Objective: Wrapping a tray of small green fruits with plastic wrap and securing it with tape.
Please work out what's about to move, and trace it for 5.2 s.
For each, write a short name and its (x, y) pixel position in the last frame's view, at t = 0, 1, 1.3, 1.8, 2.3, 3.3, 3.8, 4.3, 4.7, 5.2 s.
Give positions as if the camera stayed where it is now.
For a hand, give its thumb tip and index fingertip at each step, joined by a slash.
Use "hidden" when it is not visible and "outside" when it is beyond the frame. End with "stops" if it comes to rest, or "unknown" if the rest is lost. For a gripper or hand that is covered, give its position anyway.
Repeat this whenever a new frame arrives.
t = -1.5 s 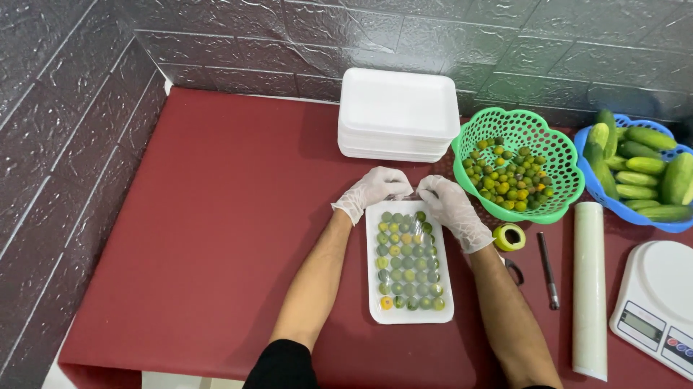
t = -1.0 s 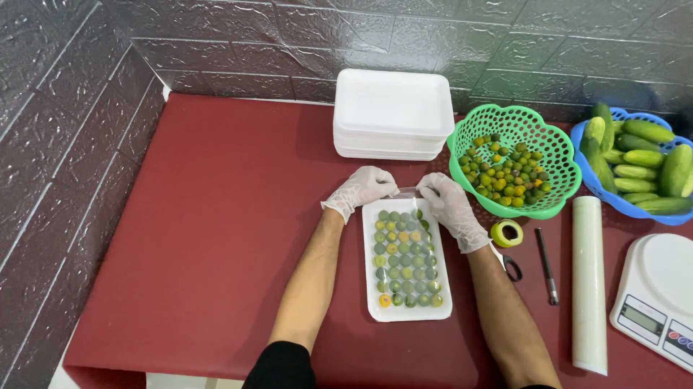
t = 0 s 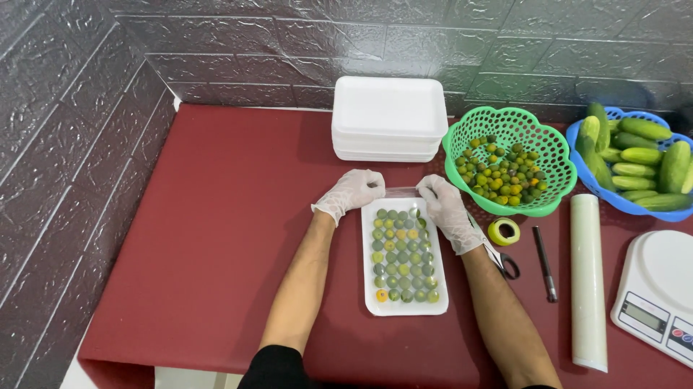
white foam tray of small green fruits in plastic wrap: (404, 256) (403, 255) (403, 255) (403, 254) (402, 254) (403, 263) (403, 268) (403, 269) (402, 271) (397, 270)
left hand: (385, 193)/(385, 193) (375, 191)/(379, 192) (371, 189)/(375, 192) (369, 189)/(372, 190) (365, 189)/(367, 194) (363, 200)/(369, 201) (365, 204)/(375, 205) (381, 220)/(380, 211) (377, 218)/(376, 210) (374, 214)/(375, 207)
right hand: (421, 188)/(418, 186) (415, 186)/(414, 184) (415, 185)/(413, 183) (414, 183)/(412, 180) (414, 182)/(412, 182) (412, 190)/(410, 188) (411, 196)/(410, 195) (410, 197)/(410, 194) (408, 206)/(400, 208) (417, 201)/(408, 202)

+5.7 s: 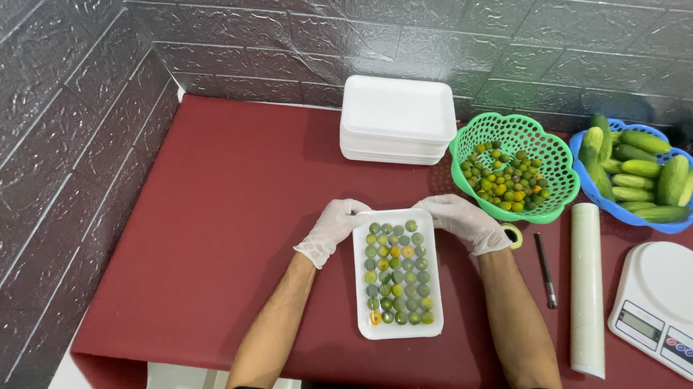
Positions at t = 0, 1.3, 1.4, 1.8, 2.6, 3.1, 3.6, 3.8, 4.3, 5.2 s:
white foam tray of small green fruits in plastic wrap: (397, 273) (396, 274) (395, 274) (398, 271) (399, 263) (400, 248) (402, 244) (402, 244) (404, 248) (396, 235)
left hand: (374, 218)/(374, 209) (363, 221)/(366, 215) (362, 220)/(365, 214) (368, 223)/(364, 211) (364, 211)/(367, 211) (363, 196)/(362, 199) (372, 192)/(373, 190) (393, 186)/(400, 177) (426, 206)/(434, 205) (384, 196)/(381, 193)
right hand: (417, 206)/(407, 213) (410, 218)/(409, 220) (411, 218)/(412, 220) (417, 216)/(417, 220) (421, 211)/(417, 211) (427, 196)/(422, 195) (429, 192)/(431, 182) (446, 202)/(445, 192) (461, 215)/(458, 209) (462, 216)/(459, 210)

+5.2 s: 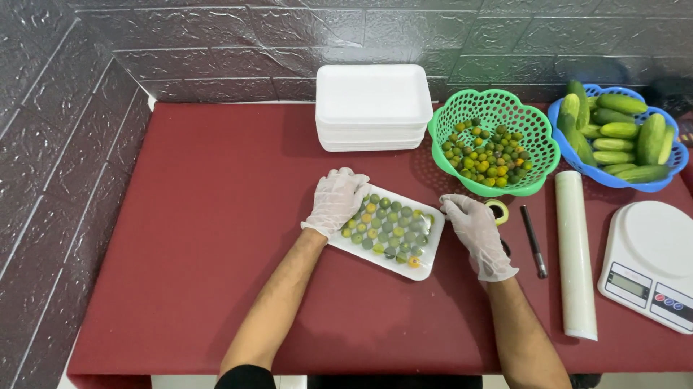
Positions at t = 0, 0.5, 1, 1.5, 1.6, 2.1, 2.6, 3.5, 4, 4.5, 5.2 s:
white foam tray of small green fruits in plastic wrap: (382, 229) (381, 225) (382, 223) (385, 214) stops
yellow label tape roll: (496, 212) (496, 212) (496, 212) (496, 212) (496, 212) (488, 214) (490, 213) (481, 237) (480, 232) (473, 225) (440, 200)
black pen: (533, 241) (533, 241) (533, 241) (533, 241) (533, 241) (533, 241) (533, 241) (533, 241) (546, 236) (539, 237) (556, 193)
left hand: (366, 192)/(363, 189) (356, 192)/(351, 187) (333, 182)/(335, 170) (332, 177)/(336, 170) (333, 178)/(336, 171) (342, 181)/(340, 163) (440, 199)/(450, 176) (489, 245)/(507, 220) (490, 233)/(503, 215) (481, 220)/(496, 206) (436, 188)/(453, 170)
right hand: (443, 205)/(441, 199) (438, 219)/(441, 198) (440, 210)/(441, 193) (443, 202)/(440, 189) (443, 202)/(440, 189) (488, 204)/(488, 194) (491, 228)/(492, 215) (493, 238)/(491, 235) (539, 234)/(549, 225) (536, 240)/(541, 236) (548, 195)/(540, 184)

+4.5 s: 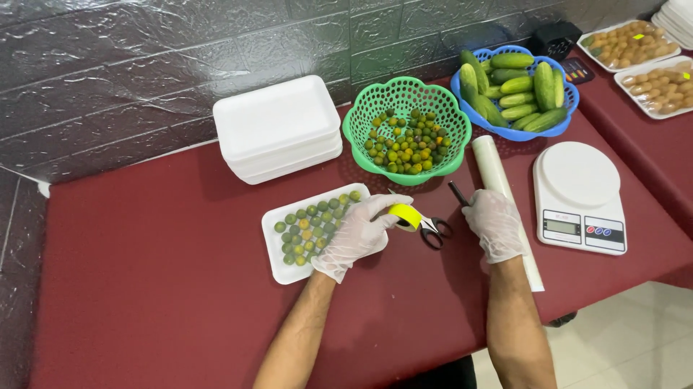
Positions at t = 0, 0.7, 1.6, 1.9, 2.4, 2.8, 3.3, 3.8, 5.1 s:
yellow label tape roll: (404, 216) (354, 208) (320, 234) (327, 243) (338, 238) (329, 220) (301, 217) (283, 221) (286, 222)
black pen: (468, 207) (449, 173) (354, 173) (344, 175) (352, 169) (403, 161) (386, 209) (377, 216) (376, 227)
left hand: (399, 215)/(408, 198) (342, 200)/(354, 178) (328, 229)/(337, 206) (338, 231)/(348, 214) (344, 235)/(353, 218) (331, 217)/(336, 200) (316, 219)/(320, 191) (299, 222)/(309, 201) (303, 224)/(313, 205)
right hand: (466, 211)/(471, 205) (444, 176)/(438, 167) (328, 197)/(331, 182) (321, 203)/(321, 193) (334, 187)/(335, 193) (372, 162)/(372, 160) (328, 225)/(332, 218) (322, 226)/(326, 223) (319, 227)/(325, 232)

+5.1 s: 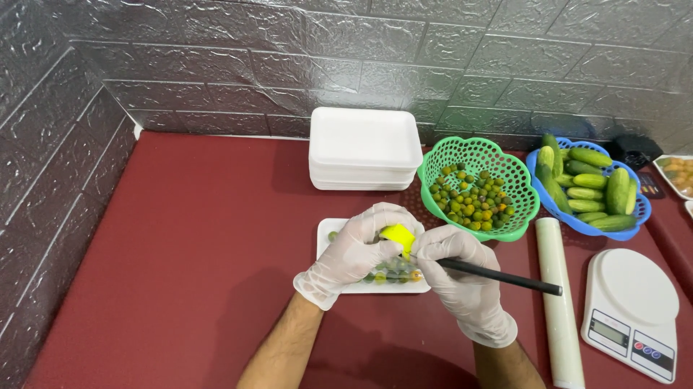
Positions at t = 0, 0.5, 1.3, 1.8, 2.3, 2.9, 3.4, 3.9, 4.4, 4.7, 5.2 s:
black pen: (488, 273) (492, 270) (489, 273) (494, 271) (498, 278) (497, 286) (494, 280) (496, 283) (496, 279) (496, 282) (499, 284)

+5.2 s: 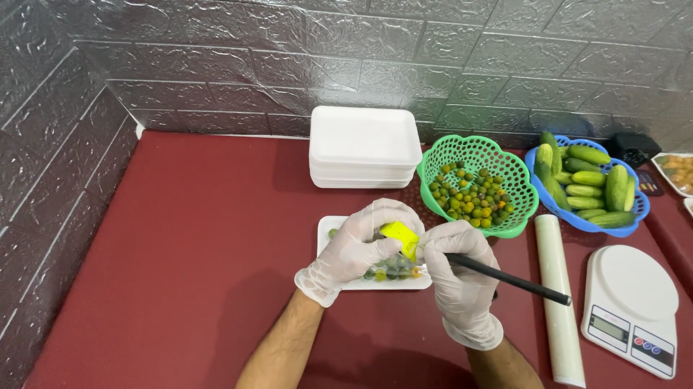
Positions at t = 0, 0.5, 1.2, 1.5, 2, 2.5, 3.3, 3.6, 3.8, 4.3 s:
yellow label tape roll: (398, 238) (396, 239) (398, 239) (396, 239) (397, 238) (409, 267) (427, 281) (441, 283) (436, 277) (428, 261)
black pen: (496, 273) (493, 271) (496, 273) (494, 271) (498, 266) (508, 248) (490, 244) (495, 245) (542, 256) (491, 257)
left hand: (404, 243)/(417, 231) (403, 241)/(418, 230) (402, 243)/(417, 232) (402, 241)/(416, 229) (402, 242)/(415, 232) (421, 271)/(430, 254) (436, 281)/(442, 270) (450, 278)/(454, 273) (443, 272)/(445, 270) (434, 267)/(439, 255)
right hand: (425, 245)/(433, 256) (423, 243)/(429, 257) (428, 244)/(435, 253) (430, 239)/(431, 255) (428, 241)/(438, 253) (439, 226)/(449, 239) (446, 229)/(412, 226) (456, 225)/(432, 230) (510, 226)/(477, 232) (485, 259)/(483, 251)

